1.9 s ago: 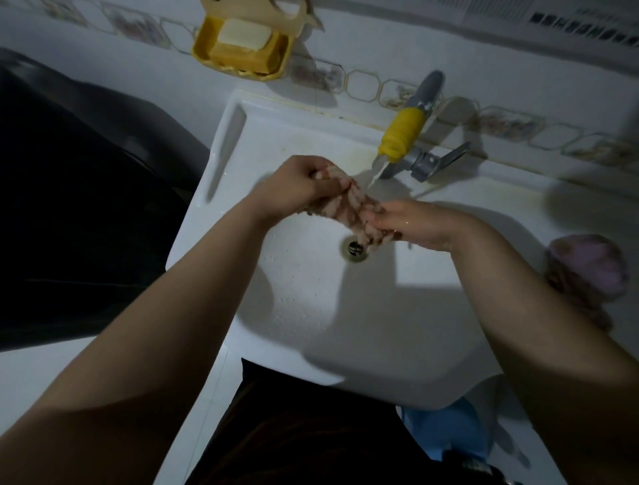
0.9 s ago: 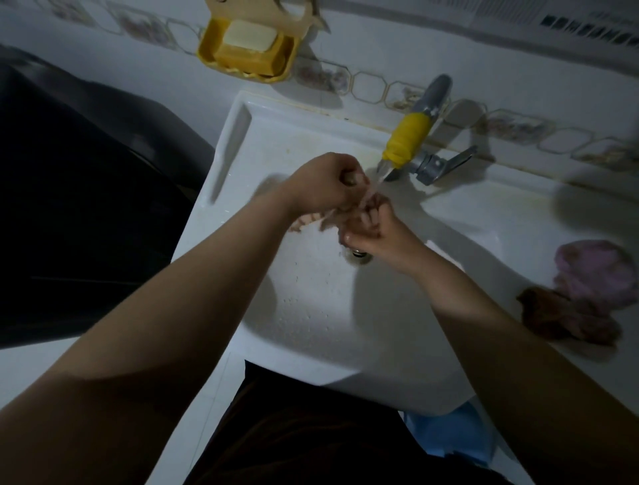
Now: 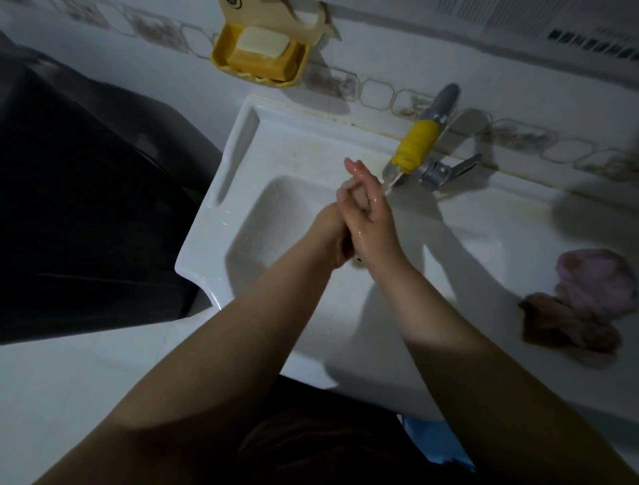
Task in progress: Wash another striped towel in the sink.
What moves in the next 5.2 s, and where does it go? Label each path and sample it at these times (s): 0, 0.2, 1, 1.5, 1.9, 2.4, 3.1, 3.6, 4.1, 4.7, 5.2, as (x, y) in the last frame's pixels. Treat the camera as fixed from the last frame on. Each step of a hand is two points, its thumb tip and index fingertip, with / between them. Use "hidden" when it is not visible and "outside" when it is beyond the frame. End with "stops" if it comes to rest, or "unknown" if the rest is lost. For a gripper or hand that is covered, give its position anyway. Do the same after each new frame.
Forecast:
beige towel with orange stripes: (354, 195) (362, 252) (363, 242) (397, 227) (396, 224) (354, 214) (316, 196) (280, 232) (291, 212) (339, 255) (352, 241)
left hand: (353, 197)/(368, 210) (362, 207)/(368, 232) (376, 193)/(382, 216) (388, 220)/(378, 227) (375, 184)/(372, 195) (339, 226)/(332, 203) (303, 209)/(336, 236) (293, 163)/(308, 189) (309, 236)/(332, 225) (329, 216)/(338, 196) (323, 260)/(317, 267)
right hand: (337, 193)/(337, 165) (366, 163)/(360, 188) (374, 159)/(362, 183) (428, 182)/(453, 186) (416, 206)/(430, 174) (375, 232)/(378, 232) (331, 133)/(323, 117) (303, 261)/(312, 215) (343, 251)/(320, 163) (304, 253)/(328, 253) (321, 263)/(321, 268)

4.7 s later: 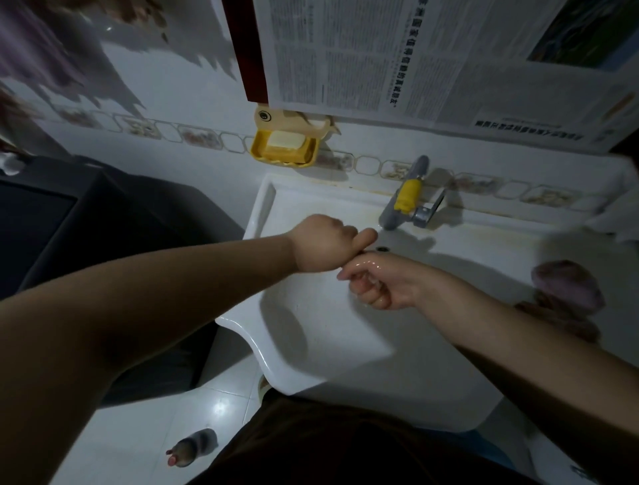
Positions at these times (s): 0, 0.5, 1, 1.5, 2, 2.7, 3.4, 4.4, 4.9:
beige towel with orange stripes: (367, 277) (373, 267) (365, 291) (377, 267) (408, 251) (372, 244) (381, 291) (377, 266) (331, 255)
left hand: (356, 250)/(359, 235) (350, 288)/(348, 293) (412, 306)/(389, 317) (366, 266)/(365, 245) (420, 226)/(434, 217) (368, 239)/(350, 263) (403, 326)/(393, 325) (367, 258)/(372, 231) (321, 239)/(316, 239)
right hand: (340, 280)/(360, 275) (357, 282)/(355, 288) (371, 265)/(363, 251) (380, 269)/(391, 275) (384, 263)/(420, 261) (376, 258)/(380, 227) (379, 262)/(387, 264) (364, 265)/(365, 276) (343, 240)/(341, 240)

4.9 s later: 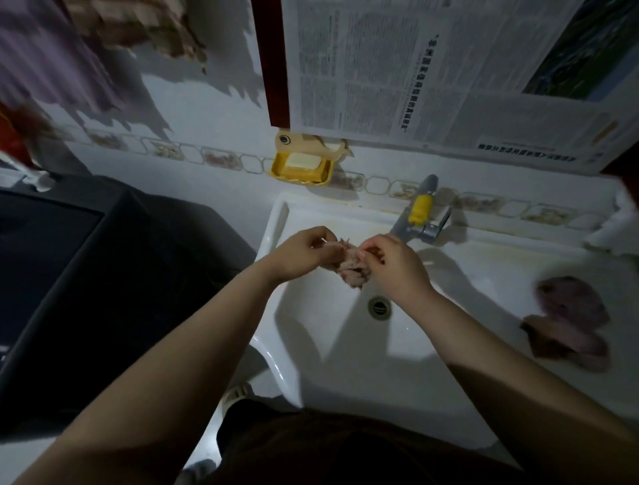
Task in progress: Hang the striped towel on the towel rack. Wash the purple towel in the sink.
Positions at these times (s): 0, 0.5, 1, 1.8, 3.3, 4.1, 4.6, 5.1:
beige towel with orange stripes: (350, 265) (237, 205) (190, 203) (145, 158) (159, 49) (155, 54) (159, 112) (159, 112)
left hand: (341, 249)/(336, 250) (174, 161)/(191, 163) (91, 146)/(86, 166) (14, 68)/(43, 85) outside outside (378, 207)/(384, 198) (453, 294)/(450, 293)
right hand: (361, 251)/(359, 251) (188, 205)/(211, 228) (111, 135)/(99, 131) (76, 83)/(83, 90) outside (123, 26)/outside (398, 216)/(394, 208) (528, 333)/(530, 322)

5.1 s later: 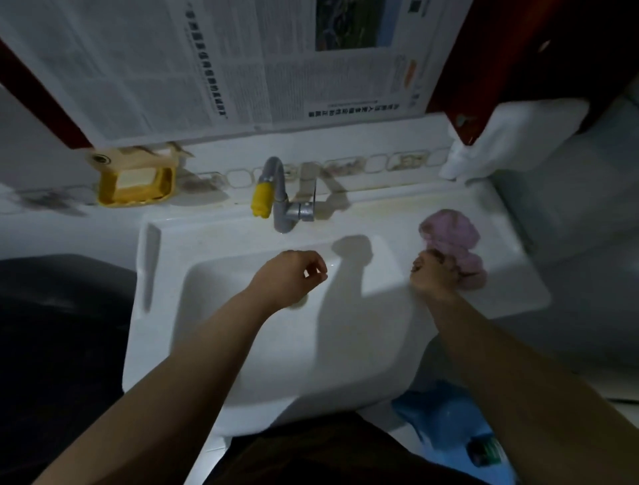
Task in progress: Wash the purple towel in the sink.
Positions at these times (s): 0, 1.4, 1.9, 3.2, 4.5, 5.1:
purple towel with brown stain: (451, 248) (246, 256) (253, 257) (254, 266) (245, 264) (243, 254)
left hand: (325, 272)/(324, 271) (258, 238)/(267, 241) (265, 250)/(270, 236) (242, 259)/(257, 267) (258, 228)/(270, 256) (241, 237)/(253, 252)
right hand: (415, 276)/(417, 265) (299, 178)/(311, 190) (308, 198)/(307, 209) (267, 233)/(272, 245) (268, 223)/(271, 223) (273, 217)/(274, 227)

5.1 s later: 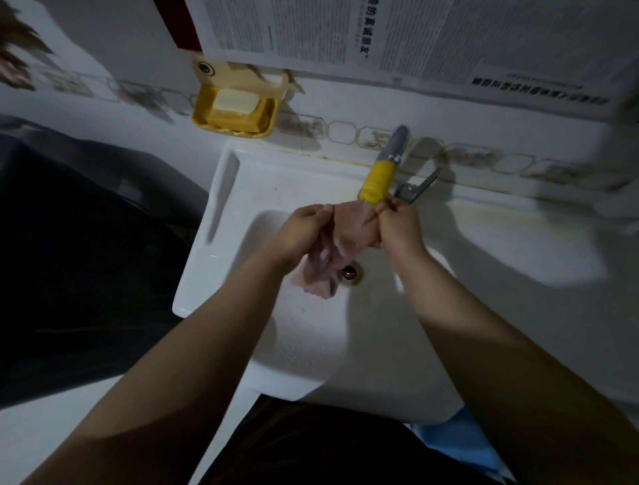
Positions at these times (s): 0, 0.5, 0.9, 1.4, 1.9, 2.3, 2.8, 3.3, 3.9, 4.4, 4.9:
purple towel with brown stain: (337, 245) (353, 290) (354, 279) (353, 265) (355, 278) (330, 269) (332, 250) (345, 280) (348, 255) (343, 252) (350, 271)
left hand: (328, 207)/(335, 228) (342, 216)/(357, 235) (343, 212)/(362, 232) (346, 216)/(366, 238) (339, 217)/(359, 237) (326, 221)/(334, 240) (330, 231)/(332, 248) (330, 212)/(342, 227) (342, 208)/(366, 236) (345, 232)/(344, 253) (333, 220)/(356, 244)
right hand: (370, 195)/(368, 209) (341, 203)/(338, 230) (345, 199)/(343, 224) (343, 202)/(352, 223) (340, 198)/(346, 227) (330, 214)/(335, 217) (354, 203)/(356, 207) (339, 205)/(339, 234) (362, 202)/(348, 224) (357, 206)/(347, 221) (350, 200)/(346, 222)

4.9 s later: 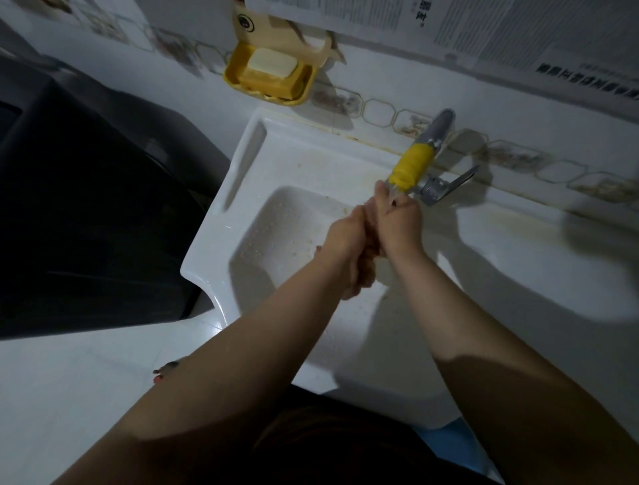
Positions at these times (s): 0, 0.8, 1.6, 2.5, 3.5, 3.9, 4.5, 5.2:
purple towel with brown stain: (364, 260) (364, 244) (367, 271) (359, 243) (366, 248) (357, 247) (367, 254) (374, 243)
left hand: (354, 204)/(375, 233) (359, 202)/(372, 235) (368, 209)/(380, 227) (346, 221)/(356, 231) (364, 198)/(384, 234) (371, 191)/(367, 234) (365, 207)/(380, 222) (376, 228)/(381, 247)
right hand: (376, 186)/(368, 208) (374, 190)/(364, 211) (363, 187)/(369, 210) (389, 198)/(390, 206) (383, 188)/(380, 205) (364, 221)/(373, 224) (359, 191)/(368, 219) (391, 185)/(388, 209)

